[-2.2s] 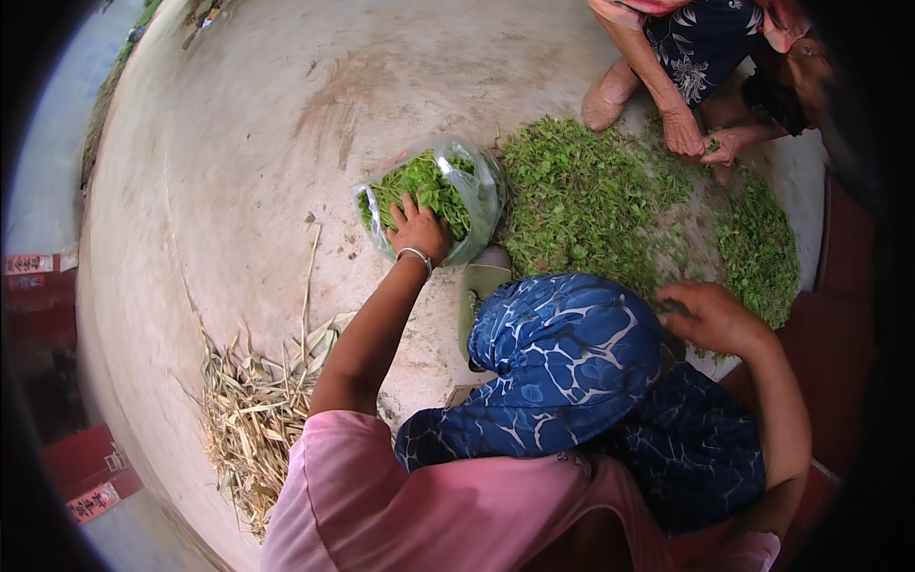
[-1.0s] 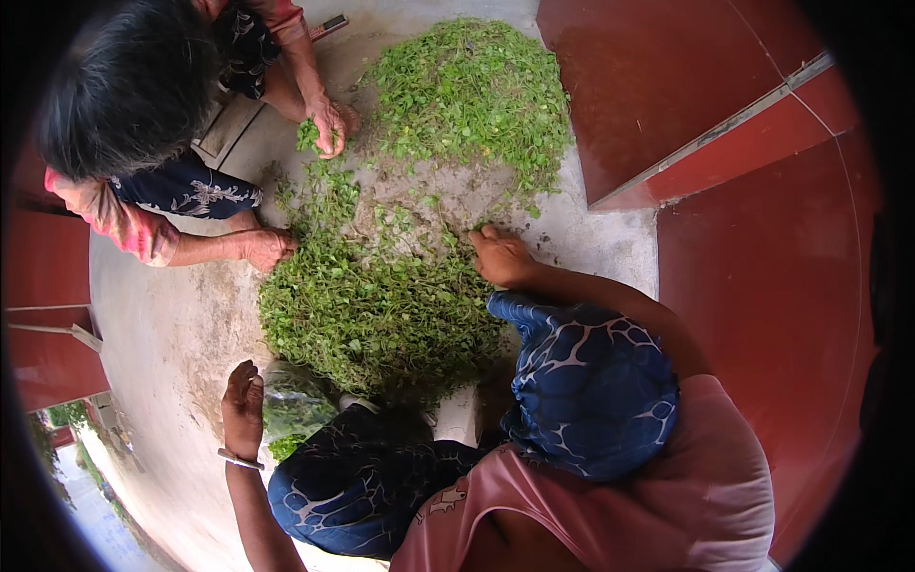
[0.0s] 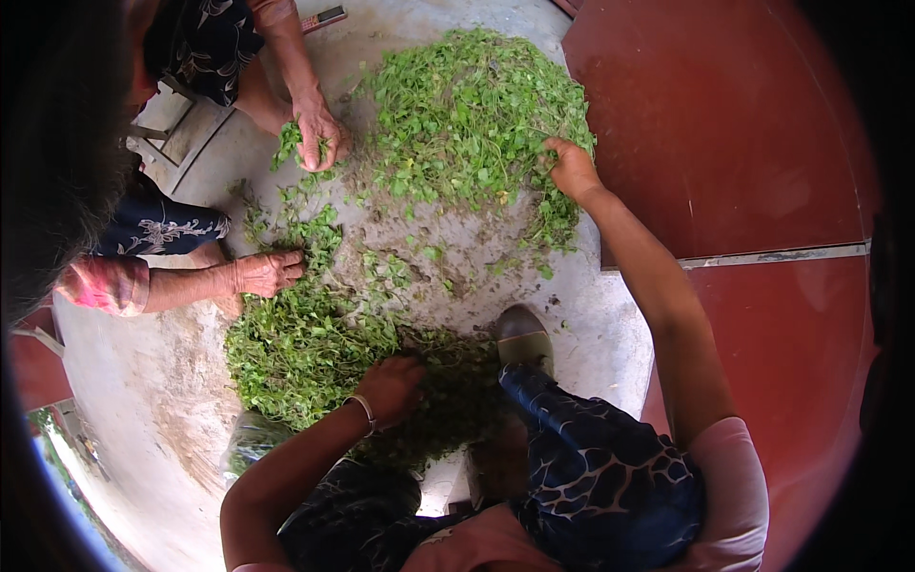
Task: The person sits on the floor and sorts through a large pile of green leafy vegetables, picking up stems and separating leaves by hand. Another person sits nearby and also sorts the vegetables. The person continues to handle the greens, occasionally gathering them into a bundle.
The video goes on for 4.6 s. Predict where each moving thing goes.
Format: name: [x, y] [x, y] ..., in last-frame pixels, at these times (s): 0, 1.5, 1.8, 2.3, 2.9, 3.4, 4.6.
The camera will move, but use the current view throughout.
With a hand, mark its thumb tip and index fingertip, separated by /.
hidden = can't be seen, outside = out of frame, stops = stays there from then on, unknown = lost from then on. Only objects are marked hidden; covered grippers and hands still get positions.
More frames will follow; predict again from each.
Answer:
small bunch of leafy green stems: hidden [430, 271] [439, 268] [438, 279] [432, 294] [399, 352] [400, 374]
left hand: [419, 397]/[424, 369] [411, 406]/[417, 379] [409, 405]/[413, 379] [404, 317]/[410, 304] [424, 289]/[434, 280] [394, 302]/[417, 299] [413, 375]/[407, 379]
right hand: [547, 160]/[541, 143] [452, 289]/[460, 272] [455, 278]/[460, 268] [453, 287]/[455, 282] [455, 322]/[454, 307] [478, 281]/[466, 257] [500, 306]/[507, 299]

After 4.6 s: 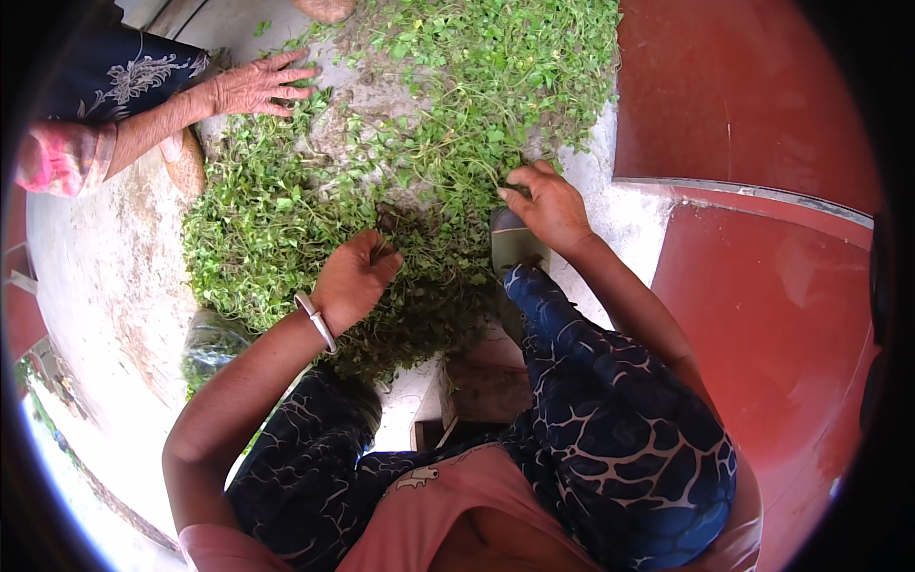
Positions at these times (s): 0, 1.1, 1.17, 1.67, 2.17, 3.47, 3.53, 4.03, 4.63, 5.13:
small bunch of leafy green stems: [380, 255] [440, 171] [446, 180] [430, 241] [369, 235] [395, 291] [399, 290] [421, 280] [414, 291] [413, 280]
thin green sprig: [493, 183] [472, 207] [474, 209] [457, 249] [446, 291] [477, 220] [474, 220] [449, 246] [444, 281] [443, 281]
left hand: [396, 257]/[388, 261] [455, 211]/[472, 178] [456, 216]/[474, 181] [428, 265]/[440, 239] [374, 221]/[377, 230] [425, 254]/[424, 264] [438, 260]/[437, 271] [455, 263]/[452, 265] [435, 249]/[439, 242] [424, 264]/[431, 252]
right hand: [507, 193]/[516, 187] [483, 208]/[481, 216] [477, 219]/[477, 226] [462, 260]/[464, 255] [472, 298]/[465, 289] [489, 231]/[489, 234] [488, 229]/[488, 231] [465, 234]/[460, 236] [457, 297]/[462, 296] [460, 292]/[466, 293]

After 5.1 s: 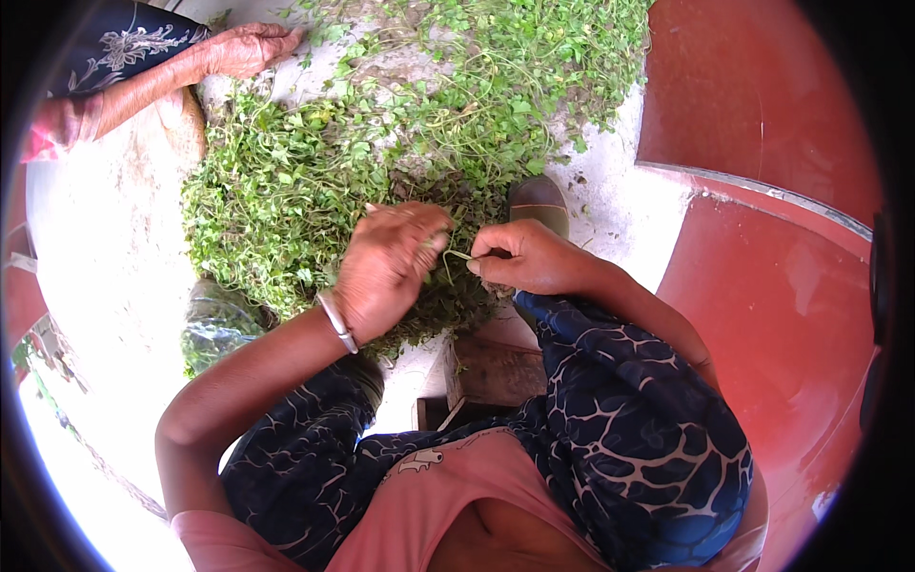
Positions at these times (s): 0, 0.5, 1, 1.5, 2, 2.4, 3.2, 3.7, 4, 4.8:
small bunch of leafy green stems: [426, 255] [434, 277] [406, 273] [399, 248] [431, 219] [396, 211] [413, 202] [376, 246] [407, 231] [417, 195]
thin green sprig: [457, 256] [455, 261] [451, 120] hidden hidden hidden hidden hidden hidden hidden
tangled leafy green sprig: hidden hidden hidden [442, 117] [458, 126] [470, 138] [447, 146] [510, 116] [455, 120] [449, 166]
left hand: [438, 238]/[447, 225] [448, 267]/[442, 264] [414, 230]/[421, 247] [422, 248]/[411, 255] [454, 217]/[459, 198] [441, 171]/[443, 163] [434, 167]/[433, 172] [394, 182]/[402, 196] [440, 189]/[431, 187] [439, 185]/[439, 168]
right hand: [475, 268]/[480, 269] [467, 272]/[469, 270] [480, 144]/[478, 135] [465, 118]/[457, 110] [482, 113]/[488, 110] [499, 118]/[496, 114] [465, 153]/[463, 154] [533, 97]/[529, 99] [493, 112]/[480, 116] [466, 157]/[467, 159]

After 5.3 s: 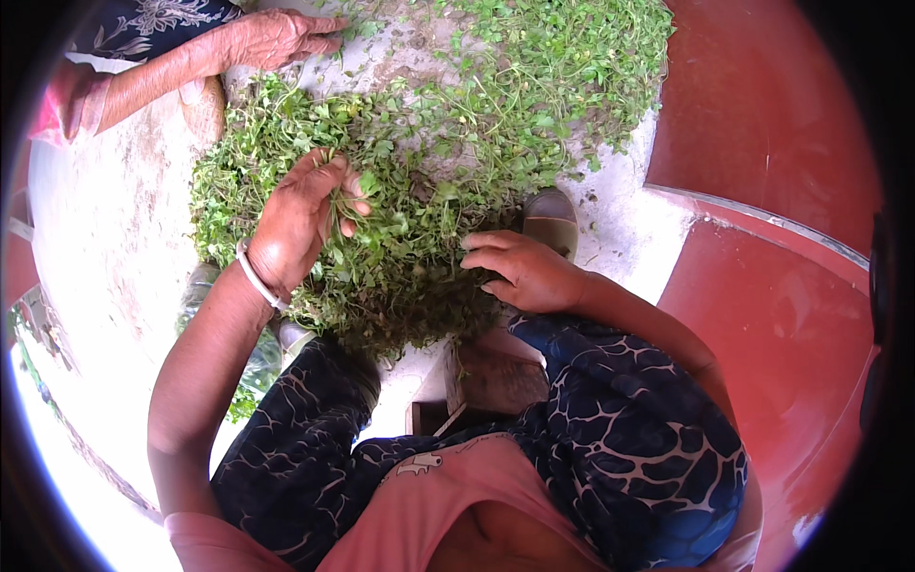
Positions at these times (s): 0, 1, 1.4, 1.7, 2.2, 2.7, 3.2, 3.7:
small bunch of leafy green stems: [346, 207] [370, 281] [382, 270] [374, 256] [365, 262] [358, 268] [396, 253] [346, 246]
leafy green sprig: [460, 250] [455, 203] [435, 223] [427, 233] [434, 253] [434, 234] [448, 245] hidden
left hand: [342, 159]/[348, 165] [418, 227]/[430, 241] [419, 205]/[427, 225] [416, 199]/[417, 204] [420, 230]/[424, 234] [416, 216]/[425, 241] [433, 245]/[429, 239] [380, 206]/[386, 211]
right hand: [487, 286]/[471, 265] [467, 201]/[472, 191] [461, 249]/[460, 246] [453, 258]/[454, 249] [450, 215]/[431, 188] [452, 238]/[453, 239] [452, 237]/[454, 236] [462, 292]/[461, 272]

